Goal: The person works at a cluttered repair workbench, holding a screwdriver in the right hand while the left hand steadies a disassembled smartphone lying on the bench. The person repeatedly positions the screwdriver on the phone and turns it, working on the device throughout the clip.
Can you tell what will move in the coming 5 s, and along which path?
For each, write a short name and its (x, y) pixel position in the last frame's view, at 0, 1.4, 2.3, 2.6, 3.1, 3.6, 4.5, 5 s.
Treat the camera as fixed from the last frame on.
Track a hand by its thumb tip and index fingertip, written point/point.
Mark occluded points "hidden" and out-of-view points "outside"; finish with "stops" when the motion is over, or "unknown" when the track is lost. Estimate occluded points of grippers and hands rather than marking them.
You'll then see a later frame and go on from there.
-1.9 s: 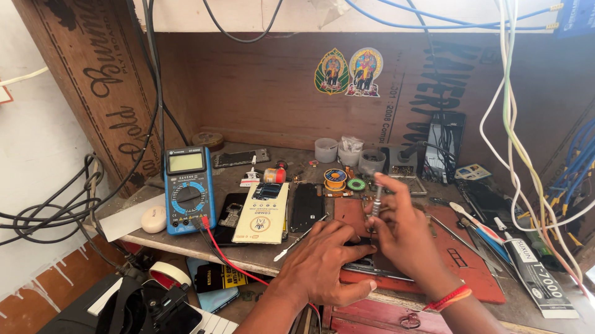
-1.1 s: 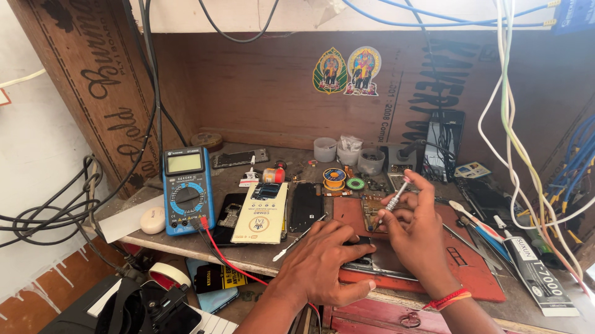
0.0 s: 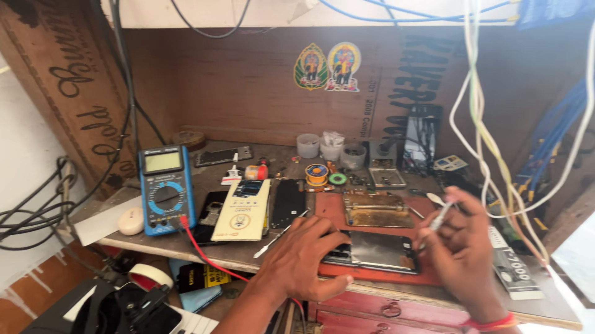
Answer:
silver precision screwdriver with pink cap: (436, 223) (419, 225) stops
right hand: (425, 233)/(451, 193) (409, 244)/(424, 192) (415, 238)/(431, 190) (420, 241)/(430, 190) (412, 239)/(428, 187) stops

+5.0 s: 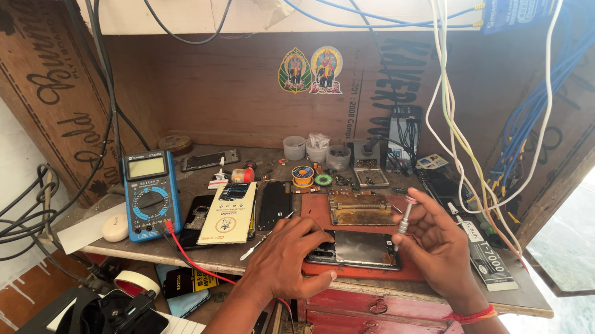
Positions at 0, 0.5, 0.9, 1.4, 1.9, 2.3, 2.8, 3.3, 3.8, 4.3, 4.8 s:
silver precision screwdriver with pink cap: (404, 224) (402, 221) (403, 221) (405, 219) (408, 219) (411, 215) (408, 217) (421, 215) (421, 214) (422, 213) (416, 212)
right hand: (396, 239)/(410, 190) (394, 240)/(409, 188) (396, 238)/(409, 188) (401, 233)/(413, 188) (403, 232)/(416, 186) (405, 229)/(424, 184) (402, 230)/(420, 185) (412, 224)/(435, 182) (410, 224)/(436, 182) (411, 223)/(437, 183) (406, 222)/(432, 184)

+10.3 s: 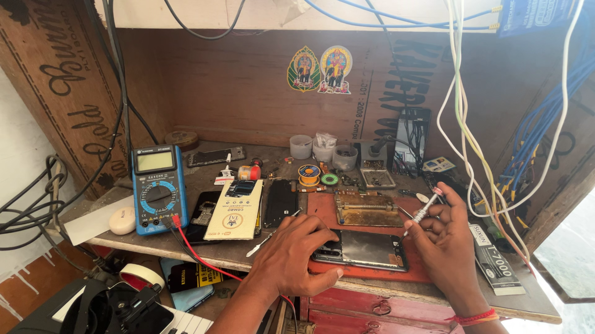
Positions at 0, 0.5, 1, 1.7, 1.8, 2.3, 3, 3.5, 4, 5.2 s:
silver precision screwdriver with pink cap: (421, 213) (422, 214) (428, 210) (422, 211) (420, 211) (406, 205) stops
right hand: (410, 225)/(439, 185) (410, 226)/(437, 186) (419, 220)/(453, 187) (414, 222)/(444, 183) (412, 222)/(440, 183) (396, 216)/(414, 173) (397, 219)/(414, 175) (394, 217)/(415, 173) (402, 218)/(416, 173) (399, 216)/(421, 172)

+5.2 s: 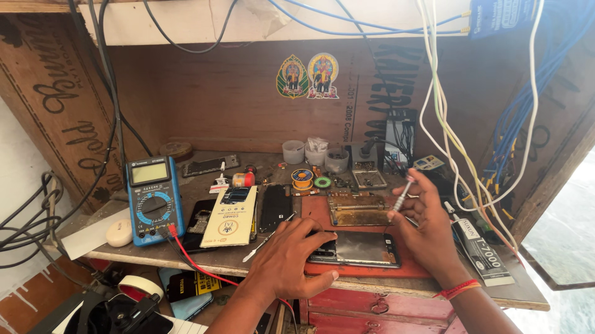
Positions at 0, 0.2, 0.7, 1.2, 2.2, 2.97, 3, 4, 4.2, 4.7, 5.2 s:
silver precision screwdriver with pink cap: (399, 202) (403, 201) (403, 201) (372, 193) (348, 201) (341, 199) (340, 199) (336, 202) (335, 203) (336, 204) (344, 202)
right hand: (392, 215)/(411, 171) (395, 213)/(416, 170) (395, 213)/(416, 170) (366, 209)/(386, 162) (343, 213)/(356, 169) (340, 211)/(340, 168) (342, 209)/(339, 168) (335, 211)/(333, 172) (333, 210)/(329, 173) (332, 213)/(332, 175) (338, 211)/(343, 173)

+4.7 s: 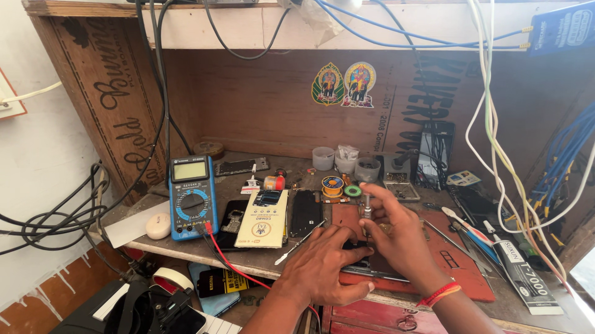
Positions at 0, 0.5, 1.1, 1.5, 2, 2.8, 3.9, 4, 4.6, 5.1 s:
silver precision screwdriver with pink cap: (367, 214) (375, 213) (375, 212) (375, 211) (381, 208) (389, 209) (445, 222) (440, 227) stops
right hand: (362, 223)/(365, 185) (368, 221)/(375, 183) (374, 224)/(378, 186) (372, 222)/(379, 183) (373, 217)/(390, 178) (380, 217)/(404, 181) (439, 231)/(453, 193) (433, 236)/(443, 196) stops

